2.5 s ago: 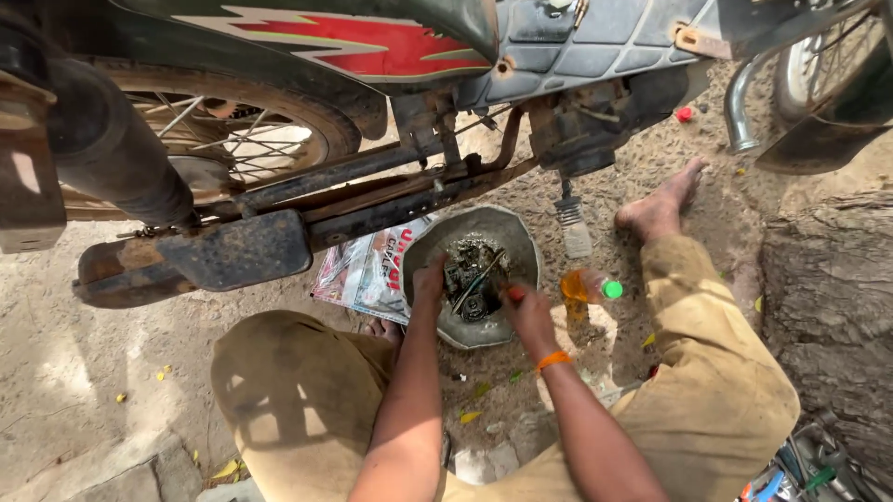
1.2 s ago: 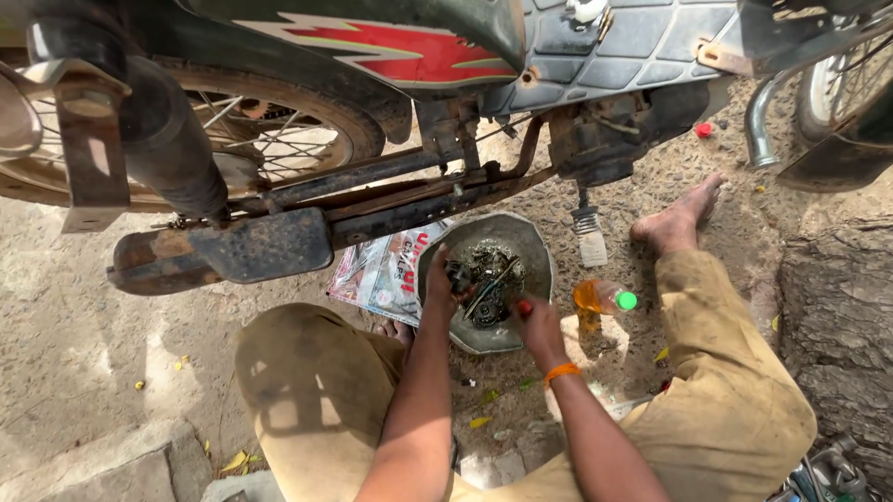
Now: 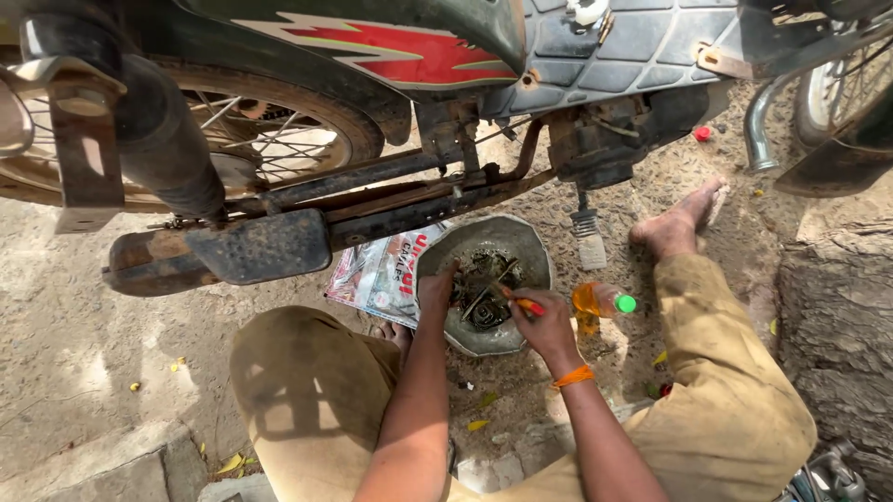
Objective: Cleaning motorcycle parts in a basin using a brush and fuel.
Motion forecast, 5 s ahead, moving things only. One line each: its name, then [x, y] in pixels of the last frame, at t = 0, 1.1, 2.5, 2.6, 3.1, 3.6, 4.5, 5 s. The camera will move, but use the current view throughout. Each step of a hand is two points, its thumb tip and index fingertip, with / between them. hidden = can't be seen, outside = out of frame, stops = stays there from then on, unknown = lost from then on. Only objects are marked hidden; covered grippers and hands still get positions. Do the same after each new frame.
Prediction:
left hand: [458, 257]/[447, 280] [460, 259]/[457, 265] [458, 277]/[449, 262] [457, 279]/[446, 264] [457, 273]/[459, 276] [460, 262]/[457, 272] [462, 266]/[453, 274] [467, 257]/[462, 273]
right hand: [507, 304]/[506, 293] [503, 299]/[505, 290] [496, 295]/[499, 288] [505, 297]/[506, 291] [504, 286]/[507, 282] [518, 303]/[522, 293] [505, 310]/[505, 299] [502, 306]/[501, 299]

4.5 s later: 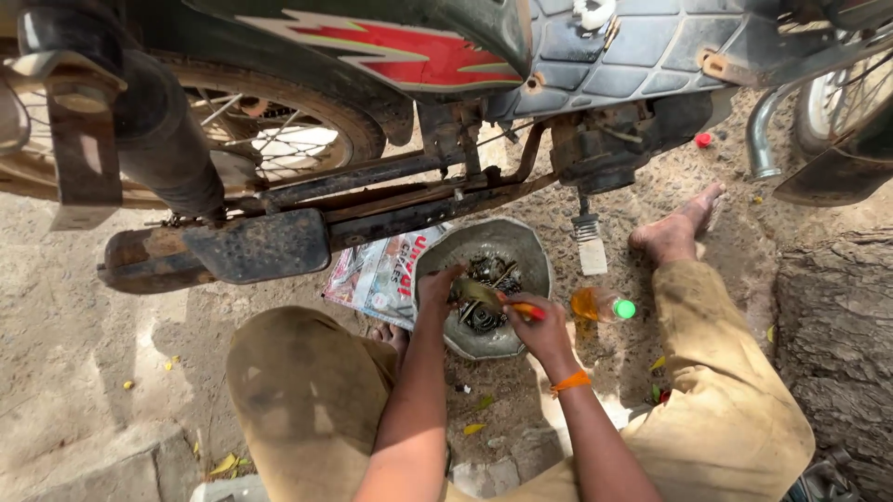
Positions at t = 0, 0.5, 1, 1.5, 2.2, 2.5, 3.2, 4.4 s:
paintbrush with orange and red handle: [507, 303] [507, 303] [522, 298] [511, 298] [523, 291] [525, 291] [526, 294] [510, 294]
right hand: [505, 310]/[505, 299] [502, 306]/[502, 299] [509, 300]/[511, 291] [505, 301]/[507, 292] [510, 292]/[511, 286] [516, 293]/[516, 287] [518, 294]/[519, 287] [504, 294]/[506, 288]

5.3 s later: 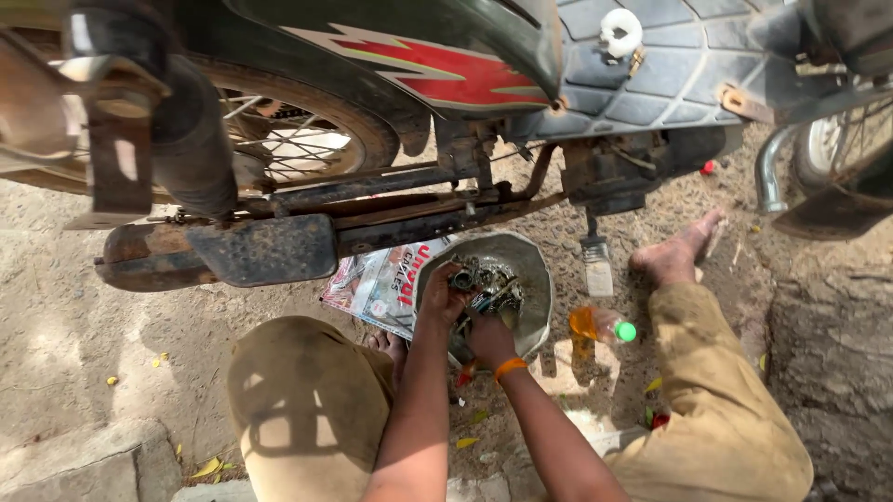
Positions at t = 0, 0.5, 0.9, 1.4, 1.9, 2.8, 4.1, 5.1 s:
blue and white toothbrush: [493, 298] [493, 298] [493, 298] [485, 308] [482, 343] [466, 387] [474, 370] [480, 367]
right hand: [470, 326]/[468, 311] [503, 322]/[504, 316] [500, 312]/[498, 296] [490, 322]/[502, 314] [504, 339]/[504, 332] [475, 370]/[474, 373] [487, 366]/[482, 358] [492, 368]/[488, 345]

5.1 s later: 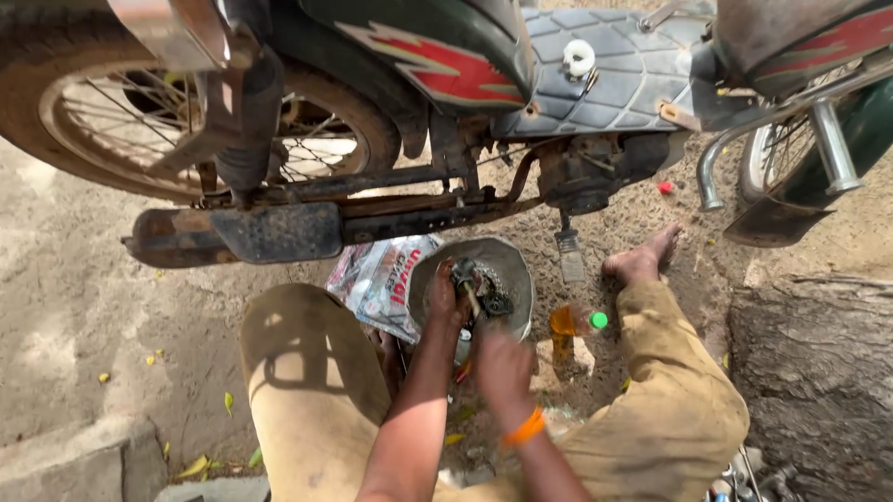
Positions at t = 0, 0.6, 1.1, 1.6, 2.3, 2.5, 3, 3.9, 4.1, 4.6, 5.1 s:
blue and white toothbrush: [479, 312] [476, 313] [480, 307] [493, 301] [487, 306] [493, 288] [488, 289] [484, 306] [515, 297] [481, 283] [497, 297]
left hand: [448, 256]/[458, 257] [458, 245]/[464, 249] [469, 253]/[462, 252] [472, 249]/[471, 262] [465, 246]/[469, 251] [467, 242]/[470, 249] [462, 252]/[468, 254] [459, 248]/[465, 255] [458, 243]/[465, 249] [448, 241]/[483, 253] [451, 238]/[471, 245]
right hand: [488, 333]/[484, 314] [485, 329]/[480, 321] [487, 341]/[486, 320] [495, 323]/[498, 307] [493, 325]/[494, 307] [495, 323]/[496, 312] [488, 323]/[492, 306] [489, 334]/[491, 319] [514, 323]/[520, 303] [481, 319]/[486, 300] [495, 321]/[497, 306]

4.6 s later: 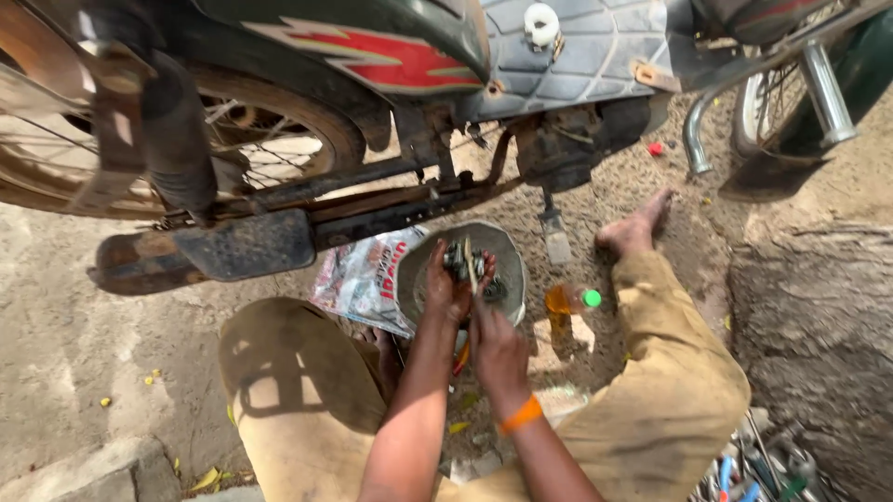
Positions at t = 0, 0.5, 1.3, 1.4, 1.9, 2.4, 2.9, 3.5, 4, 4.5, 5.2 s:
grey metal carburetor body: [462, 262] [457, 260] [455, 258] [458, 259] [454, 257] [455, 261] [462, 263] [465, 267] [476, 275] [471, 274] [463, 269]
blue and white toothbrush: [474, 284] [492, 298] [479, 312] [510, 296] [496, 311] [481, 307] [482, 319] [513, 295] [494, 283] [495, 293] [492, 306]
left hand: [439, 241]/[476, 250] [441, 239]/[463, 243] [439, 238]/[453, 242] [438, 234]/[454, 240] [433, 232]/[462, 248] [445, 231]/[455, 244] [454, 238]/[464, 241] [455, 245]/[467, 247] [471, 252]/[476, 253] [457, 250]/[468, 262] [455, 240]/[469, 261]
right hand: [477, 322]/[481, 302] [491, 324]/[493, 308] [491, 335]/[492, 319] [515, 322]/[515, 307] [505, 336]/[508, 315] [487, 337]/[486, 317] [485, 336]/[482, 325] [513, 323]/[513, 308] [495, 321]/[495, 303] [495, 319]/[499, 301] [497, 331]/[498, 316]

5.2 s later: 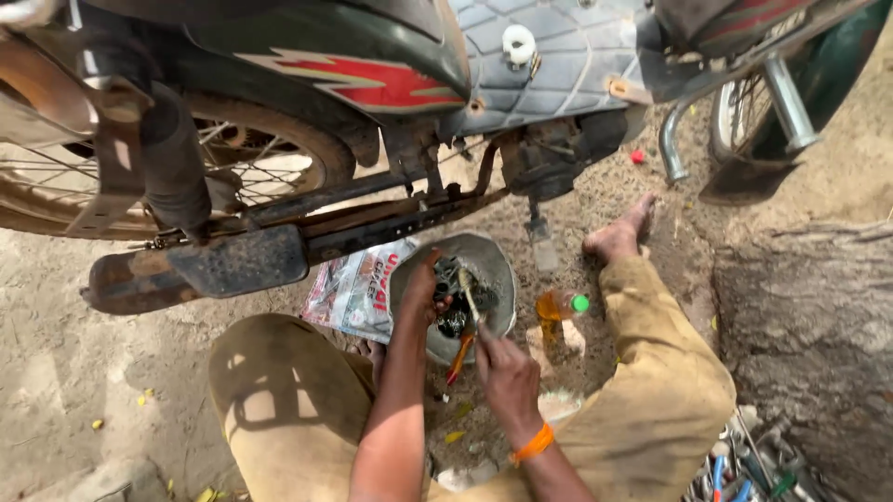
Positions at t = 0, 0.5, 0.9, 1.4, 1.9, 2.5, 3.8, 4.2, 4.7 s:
grey metal carburetor body: [446, 276] [448, 278] [457, 275] [460, 286] [461, 285] [458, 281] [444, 267] [466, 263] [466, 261]
blue and white toothbrush: [474, 311] [477, 303] [477, 314] [479, 301] [482, 300] [474, 293] [480, 327] [505, 312] [490, 286]
left hand: [437, 248]/[452, 268] [444, 247]/[457, 275] [450, 249]/[451, 261] [458, 262]/[458, 264] [459, 264]/[463, 267] [453, 258]/[461, 259] [433, 244]/[441, 246] [458, 234]/[469, 241] [463, 224]/[474, 238]
right hand: [480, 336]/[481, 321] [482, 332]/[483, 318] [480, 336]/[482, 321] [482, 325]/[484, 314] [480, 329]/[481, 319] [472, 334]/[475, 313] [488, 342]/[488, 330] [548, 282]/[555, 284] [549, 302]/[555, 302]

